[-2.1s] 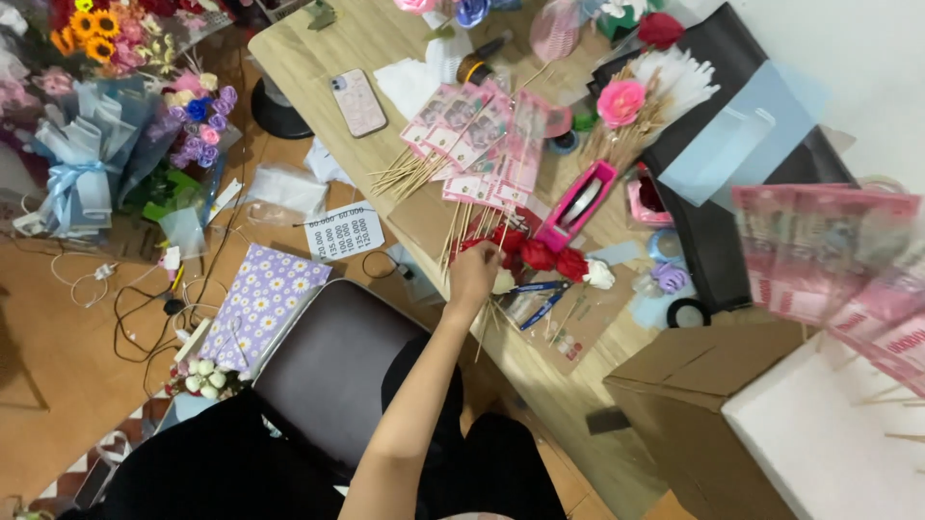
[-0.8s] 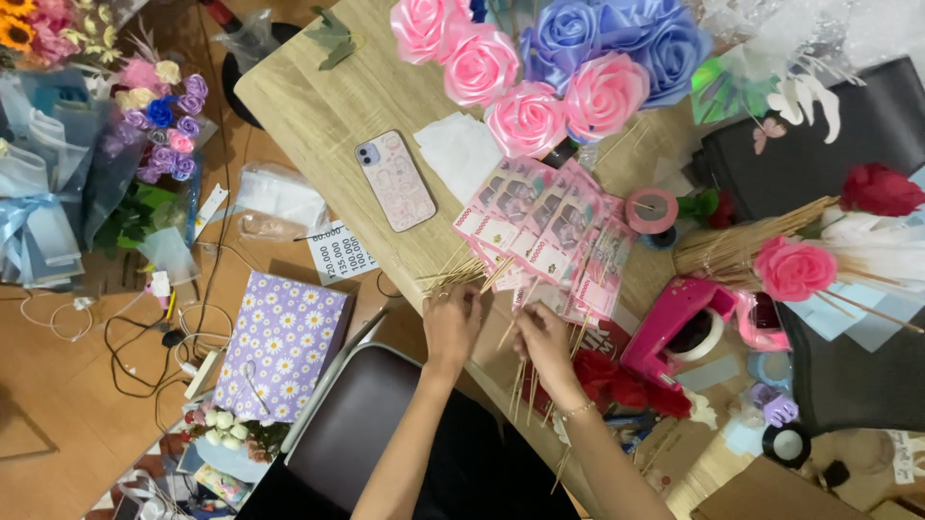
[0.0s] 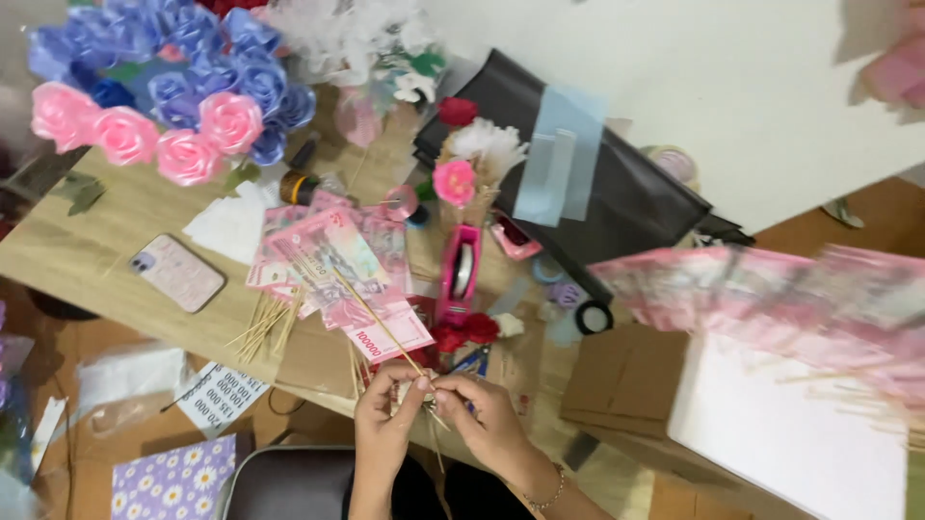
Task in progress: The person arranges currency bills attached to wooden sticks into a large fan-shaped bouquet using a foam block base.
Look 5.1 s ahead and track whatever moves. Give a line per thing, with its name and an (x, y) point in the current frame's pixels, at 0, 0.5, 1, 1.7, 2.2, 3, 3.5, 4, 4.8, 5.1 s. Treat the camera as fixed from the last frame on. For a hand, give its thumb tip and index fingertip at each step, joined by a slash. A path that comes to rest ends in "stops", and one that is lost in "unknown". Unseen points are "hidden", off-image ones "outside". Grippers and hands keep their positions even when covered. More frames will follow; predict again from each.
pink banknote on a wooden stick: (347, 282) (571, 210) (669, 237) (674, 231) (673, 246) (679, 228) (697, 225) (707, 226) (700, 241) (706, 248)
white foam block with a fan of banknotes: (792, 426) (792, 426) (792, 426) (804, 432) (802, 430) (797, 425) (796, 426) (797, 428) (809, 436) (812, 437)
left hand: (424, 377)/(422, 378) (681, 365)/(679, 357) (741, 356)/(735, 352) (736, 352)/(728, 342) (740, 360)/(735, 349) (732, 347)/(731, 340) (739, 351)/(738, 342) (740, 352)/(739, 343) (731, 357)/(725, 347) (729, 357)/(728, 350)
right hand: (440, 392)/(429, 388) (823, 494)/(825, 478) outside outside/(914, 511) outside/(912, 511) (904, 515)/(903, 504) (904, 514)/(901, 503) (906, 516)/(902, 506) outside/(909, 512) outside/(914, 511)

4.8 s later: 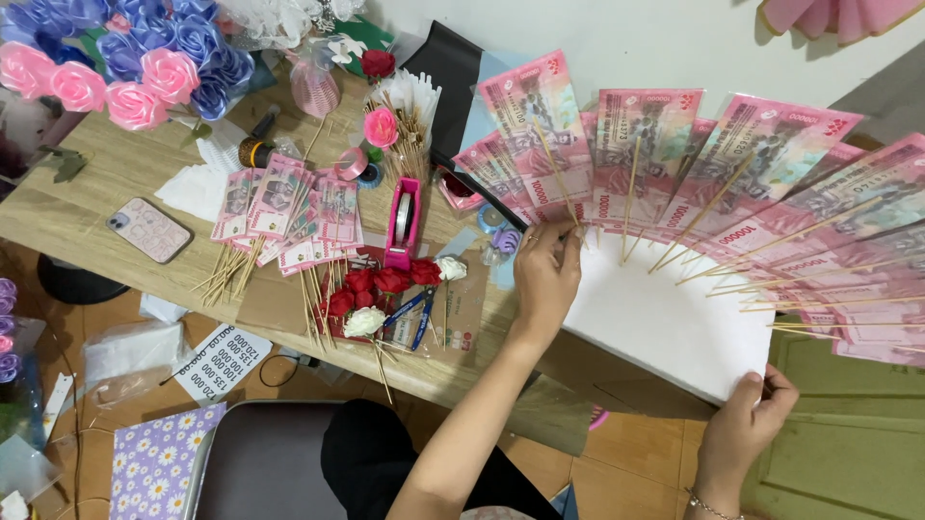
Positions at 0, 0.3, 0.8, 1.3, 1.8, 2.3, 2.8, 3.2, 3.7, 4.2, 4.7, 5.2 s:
pink banknote on a wooden stick: (538, 130) (546, 138) (550, 144) (553, 151) (555, 158) (556, 157) (554, 160) (558, 166) (559, 160) (565, 158) (559, 160) (554, 159)
left hand: (575, 233)/(575, 228) (577, 236)/(579, 232) (577, 240)/(577, 237) (579, 245)/(582, 242) (578, 251)/(585, 246) (586, 243)/(579, 246) (585, 243)/(583, 247) (587, 241)/(586, 242) (569, 221)/(566, 231) (570, 234)/(564, 234) (590, 239)/(587, 241) (586, 238)/(586, 236)

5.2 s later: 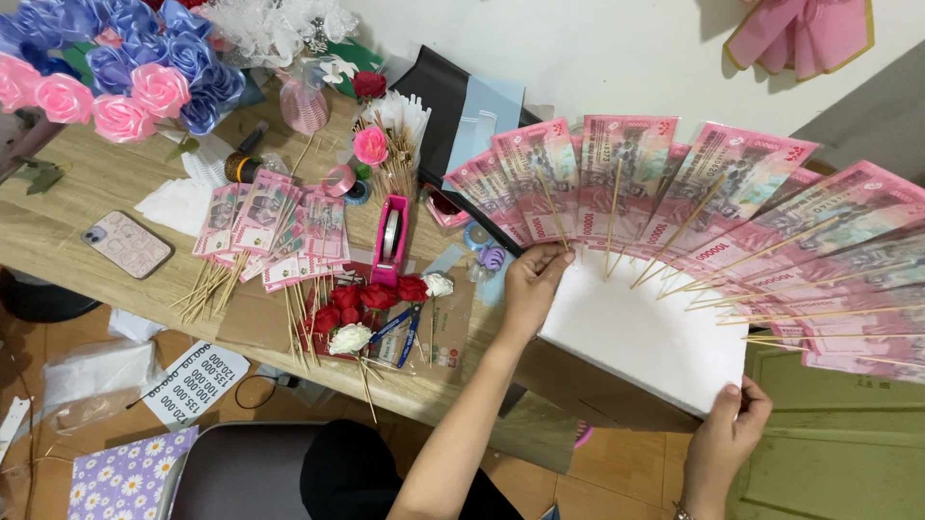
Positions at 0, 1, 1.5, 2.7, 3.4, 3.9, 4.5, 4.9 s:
pink banknote on a wooden stick: (263, 211) (263, 211) (263, 211) (341, 208) (353, 156) (393, 149) (417, 144) (419, 148)
left hand: (570, 255)/(570, 253) (317, 308)/(317, 299) (175, 322)/(183, 317) (351, 303)/(356, 286) (476, 234)/(478, 231) (500, 232)/(501, 233) (517, 235)/(519, 232) (519, 238)/(524, 236)
right hand: (734, 390)/(737, 383) (612, 353)/(614, 353) (286, 310)/(281, 310) (366, 309)/(361, 311) (750, 383)/(750, 370) (729, 390)/(744, 384) (715, 384)/(731, 376) (714, 385)/(731, 378)

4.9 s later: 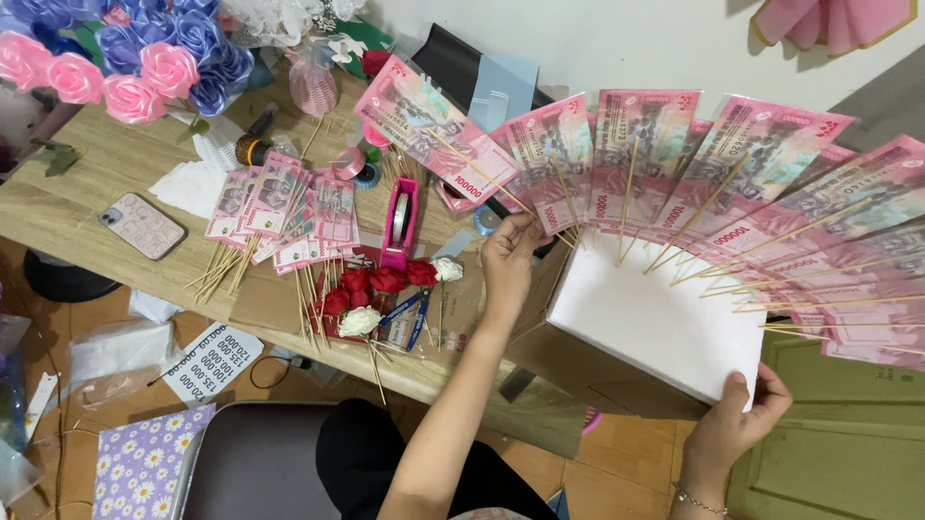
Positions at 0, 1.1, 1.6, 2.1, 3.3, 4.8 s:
pink banknote on a wooden stick: (435, 131) (468, 130) (477, 142) (479, 149) (494, 155) (538, 147)
white foam block with a fan of banknotes: (656, 318) (656, 314) (656, 315) (656, 314) (657, 313) (639, 305)
left hand: (538, 224)/(544, 222) (558, 231)/(561, 233) (567, 239)/(570, 239) (568, 241)/(571, 245) (572, 239)/(574, 245) (571, 242)/(568, 236)

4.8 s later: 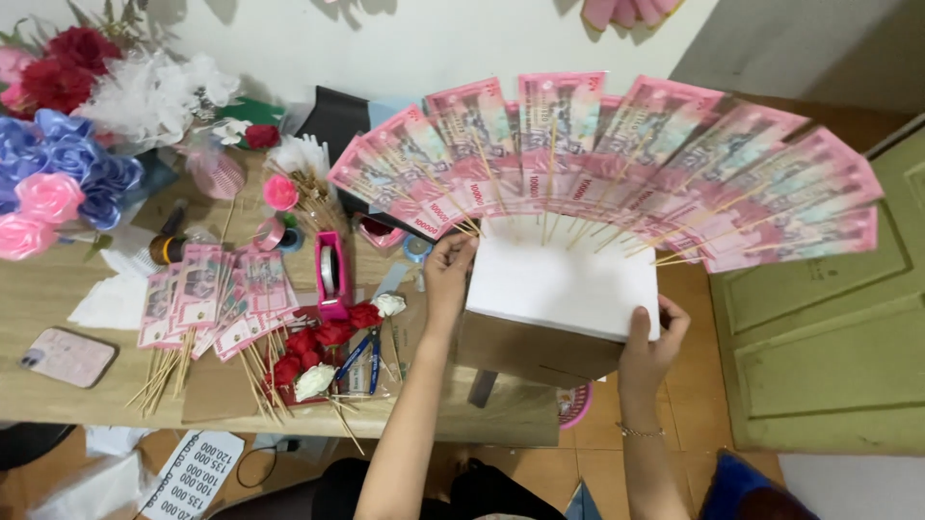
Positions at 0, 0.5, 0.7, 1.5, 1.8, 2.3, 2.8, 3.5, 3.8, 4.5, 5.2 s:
pink banknote on a wooden stick: (416, 166) (395, 183) stops
pink banknote on a wooden stick: hidden (204, 282) (204, 282) (204, 282) (204, 282) (196, 277) (186, 252) (259, 202) (291, 217) (306, 226) (310, 223)
white foam block with a fan of banknotes: (564, 277) (570, 272) (577, 274) (584, 271) (584, 271) (584, 271) (584, 271) (584, 271) (584, 271) (576, 281) (578, 277)
left hand: (475, 240)/(472, 235) (466, 263)/(467, 245) (418, 284)/(423, 269) (177, 379)/(176, 371) (182, 364)/(177, 358) (170, 356)/(174, 355) (151, 342)/(156, 336) (368, 264)/(365, 265) (411, 239)/(411, 244) (423, 249)/(421, 251) (431, 250)/(430, 253)
right hand: (642, 303)/(659, 301) (651, 302)/(666, 296) (651, 310)/(662, 298) (469, 304)/(478, 303) (348, 309)/(341, 314) (335, 315)/(320, 316) (350, 318)/(341, 320) (643, 365)/(629, 330) (711, 322)/(721, 303) (632, 310)/(641, 292) (629, 311)/(632, 292)

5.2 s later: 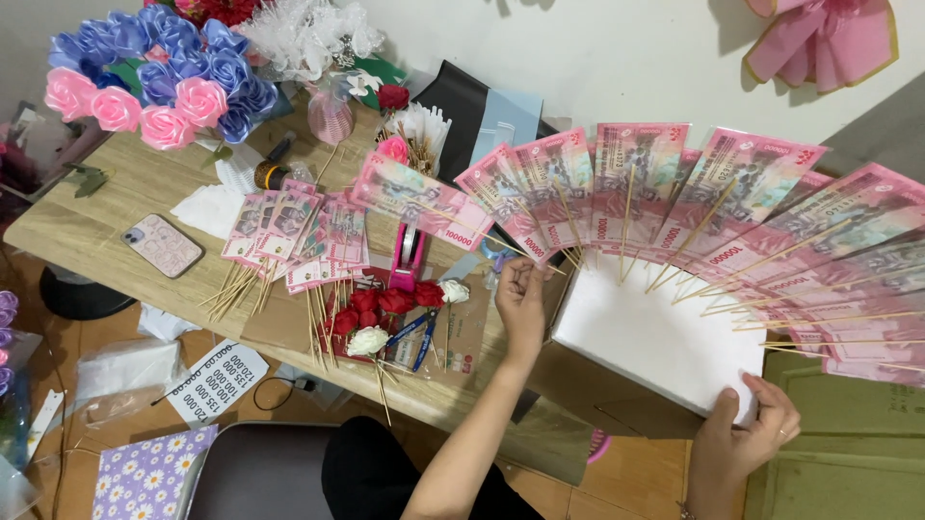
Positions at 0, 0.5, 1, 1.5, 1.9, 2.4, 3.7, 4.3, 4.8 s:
pink banknote on a wooden stick: (421, 199) (386, 231) (371, 202) (361, 226) (361, 230) (443, 283) (406, 227) (384, 202) (349, 203)
white foam block with a fan of banknotes: (659, 332) (661, 332) (660, 329) (671, 329) (680, 331) (730, 354) (634, 320) (625, 313) (628, 310)
brown cardboard box: (600, 383) (600, 383) (587, 371) (594, 372) (601, 374) (627, 364) (583, 379) (571, 367) (576, 363)
left hand: (540, 266)/(537, 267) (508, 283)/(506, 283) (441, 300)/(440, 298) (451, 305)/(449, 305) (478, 311)/(476, 307) (542, 343)/(544, 338) (529, 272)/(525, 272) (497, 271)/(492, 271) (447, 283)/(442, 283)
right hand: (731, 396)/(742, 379) (733, 397)/(742, 380) (728, 396)/(749, 388) (751, 385)/(761, 378) (762, 384)/(769, 376) (794, 393)/(798, 385) (724, 386)/(730, 378) (709, 391)/(725, 382) (717, 385)/(733, 377)

